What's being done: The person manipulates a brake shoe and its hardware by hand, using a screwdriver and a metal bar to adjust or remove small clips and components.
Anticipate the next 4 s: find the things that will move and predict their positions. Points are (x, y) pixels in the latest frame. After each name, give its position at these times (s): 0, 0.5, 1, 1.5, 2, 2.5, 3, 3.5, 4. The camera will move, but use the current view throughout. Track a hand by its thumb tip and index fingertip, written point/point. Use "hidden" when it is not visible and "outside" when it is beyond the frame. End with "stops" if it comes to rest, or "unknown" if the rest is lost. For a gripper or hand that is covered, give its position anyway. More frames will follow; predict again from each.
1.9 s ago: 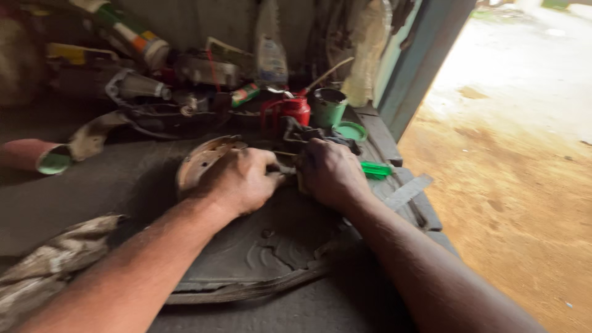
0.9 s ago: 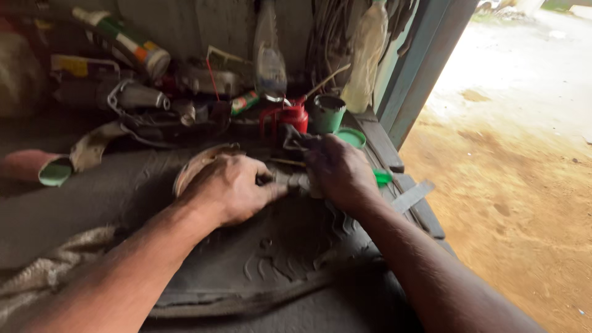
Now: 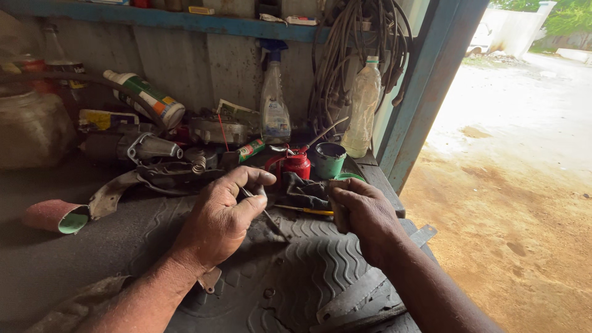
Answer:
metal brake lever: (265, 215) (271, 230) (267, 223) (271, 226) (282, 234) (280, 238) hidden hidden hidden
small tan abrasive stone: (339, 211) (299, 201) (289, 209) (290, 221) hidden hidden hidden hidden hidden
left hand: (262, 196)/(273, 184) (295, 209)/(284, 190) (276, 190)/(268, 196) (285, 198)/(275, 197) (287, 199)/(294, 189) (284, 201)/(290, 184) (291, 195)/(289, 190) (290, 195)/(285, 192) (298, 194)/(294, 189)
right hand: (337, 190)/(328, 188) (285, 209)/(297, 205) (289, 229)/(301, 234) (288, 217)/(289, 229) (285, 217)/(295, 224) (295, 233)/(296, 229) (290, 235)/(294, 238) (292, 233)/(286, 230) (295, 233)/(291, 232)

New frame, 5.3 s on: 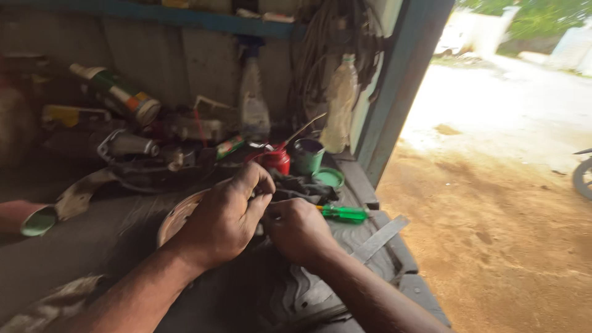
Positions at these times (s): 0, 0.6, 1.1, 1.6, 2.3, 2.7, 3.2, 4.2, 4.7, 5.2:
metal brake lever: hidden (258, 210) (258, 219) (257, 227) (239, 212) (243, 211) (238, 207) stops
small tan abrasive stone: hidden hidden hidden hidden (288, 173) (290, 184) (282, 195) (266, 222) (254, 217) (254, 214)
left hand: (268, 195)/(266, 189) (259, 199)/(265, 195) (256, 203)/(263, 202) (254, 211)/(260, 205) (234, 199)/(243, 197) (233, 199)/(244, 196) (233, 186)/(236, 184) (228, 182)/(227, 189) stops
right hand: (270, 219)/(269, 220) (266, 220)/(265, 219) (264, 214)/(269, 229) (264, 218)/(267, 221) (283, 175)/(286, 186) (284, 177)/(293, 194) (278, 188)/(292, 208) (270, 229)/(278, 230) (260, 218)/(266, 219) (263, 220)/(269, 224)

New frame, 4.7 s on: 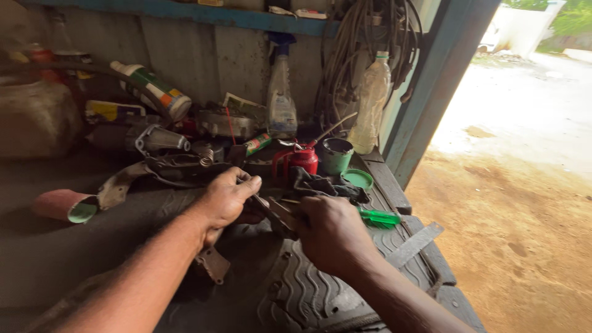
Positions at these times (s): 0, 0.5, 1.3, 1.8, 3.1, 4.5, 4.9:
metal brake lever: (265, 207) (267, 204) (269, 205) (264, 208) (272, 221) (308, 210) (312, 206)
small tan abrasive stone: (285, 216) (285, 212) (296, 220) hidden (320, 199) (328, 198) (329, 193)
left hand: (261, 176)/(257, 184) (260, 177)/(256, 183) (259, 179)/(255, 184) (258, 179)/(256, 184) (258, 236)/(264, 218) (300, 223)/(306, 195) (304, 219)/(312, 191)
right hand: (291, 216)/(297, 218) (294, 219)/(299, 222) (292, 218)/(296, 221) (311, 223)/(320, 226) (325, 206)/(336, 209) (324, 204)/(325, 202) (327, 197)/(330, 193)

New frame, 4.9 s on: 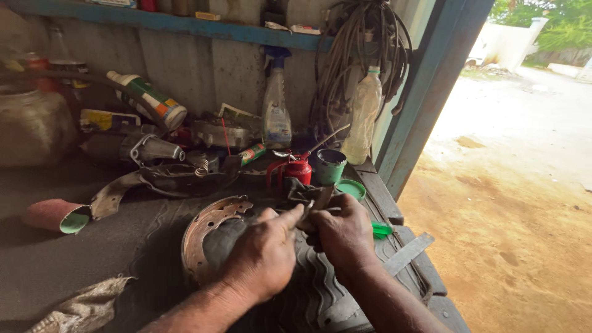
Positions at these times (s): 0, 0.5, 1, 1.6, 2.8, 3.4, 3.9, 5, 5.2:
metal brake lever: (302, 218) (304, 213) (297, 211) (298, 212) (304, 220) (303, 216) (288, 210) (284, 207) (285, 205)
small tan abrasive stone: (319, 205) (323, 195) (315, 199) (316, 198) (322, 202) (321, 198) (302, 204) (304, 192) (303, 194)
left hand: (294, 231)/(302, 203) (302, 228)/(305, 201) (295, 228)/(299, 203) (297, 225)/(303, 203) (305, 229)/(307, 209) (303, 227)/(303, 210) (293, 221)/(300, 207) (296, 209)/(291, 201) (297, 208)/(284, 198)
right hand: (317, 210)/(320, 206) (315, 205)/(313, 200) (313, 203)/(311, 202) (314, 204)/(311, 205) (317, 194)/(321, 182) (311, 192)/(319, 193) (298, 197)/(308, 189) (304, 201)/(304, 180) (305, 203)/(303, 190)

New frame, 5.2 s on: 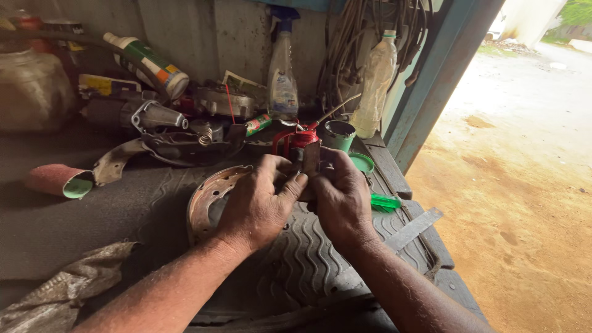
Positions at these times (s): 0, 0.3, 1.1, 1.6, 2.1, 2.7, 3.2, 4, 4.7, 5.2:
metal brake lever: (291, 174) (294, 181) (289, 172) (292, 180) (297, 181) (296, 185) (288, 178) (278, 200) (285, 199) (292, 205)
small tan abrasive stone: (311, 164) (320, 159) (306, 175) (314, 174) (313, 171) (314, 174) (306, 177) (335, 167) (293, 173) (303, 170)
left hand: (305, 177)/(290, 167) (309, 183)/(299, 169) (303, 181)/(294, 163) (301, 188)/(296, 174) (298, 187)/(294, 180) (298, 190)/(296, 182) (292, 181)/(290, 179) (282, 170)/(292, 196) (298, 206)/(286, 205) (294, 217)/(285, 209)
right hand: (312, 173)/(310, 160) (318, 167)/(315, 153) (314, 174)/(306, 162) (314, 175)/(307, 158) (315, 178)/(308, 164) (313, 177)/(309, 164) (307, 178)/(304, 167) (336, 167)/(330, 158) (302, 182)/(304, 179) (315, 186)/(320, 181)

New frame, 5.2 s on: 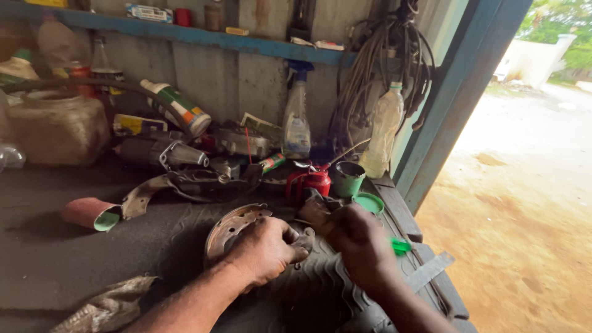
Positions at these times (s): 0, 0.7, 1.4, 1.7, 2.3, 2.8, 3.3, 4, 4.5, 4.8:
metal brake lever: (302, 243) (295, 268) (286, 267) (285, 263) (289, 270) (309, 286) stops
small tan abrasive stone: (314, 213) (362, 190) (300, 255) (300, 238) (275, 237) stops
flat metal bar (hacksaw blade): (409, 286) (409, 286) (409, 286) (409, 286) (409, 286) (409, 286) (436, 315) (436, 317) (430, 315) (428, 311)
left hand: (304, 256)/(295, 247) (308, 272)/(302, 265) (279, 268)/(286, 258) (278, 264)/(282, 256) (287, 270)/(284, 260) (310, 290)/(299, 274) (318, 294)/(302, 280) (312, 288)/(308, 279) stops
right hand: (325, 225)/(329, 220) (360, 190)/(358, 175) (309, 253)/(306, 248) (318, 241)/(306, 237) (355, 264)/(353, 252) (380, 324)/(370, 305) (377, 281)/(360, 255) (349, 286)/(340, 259) (345, 280)/(335, 256) (342, 275)/(330, 257)

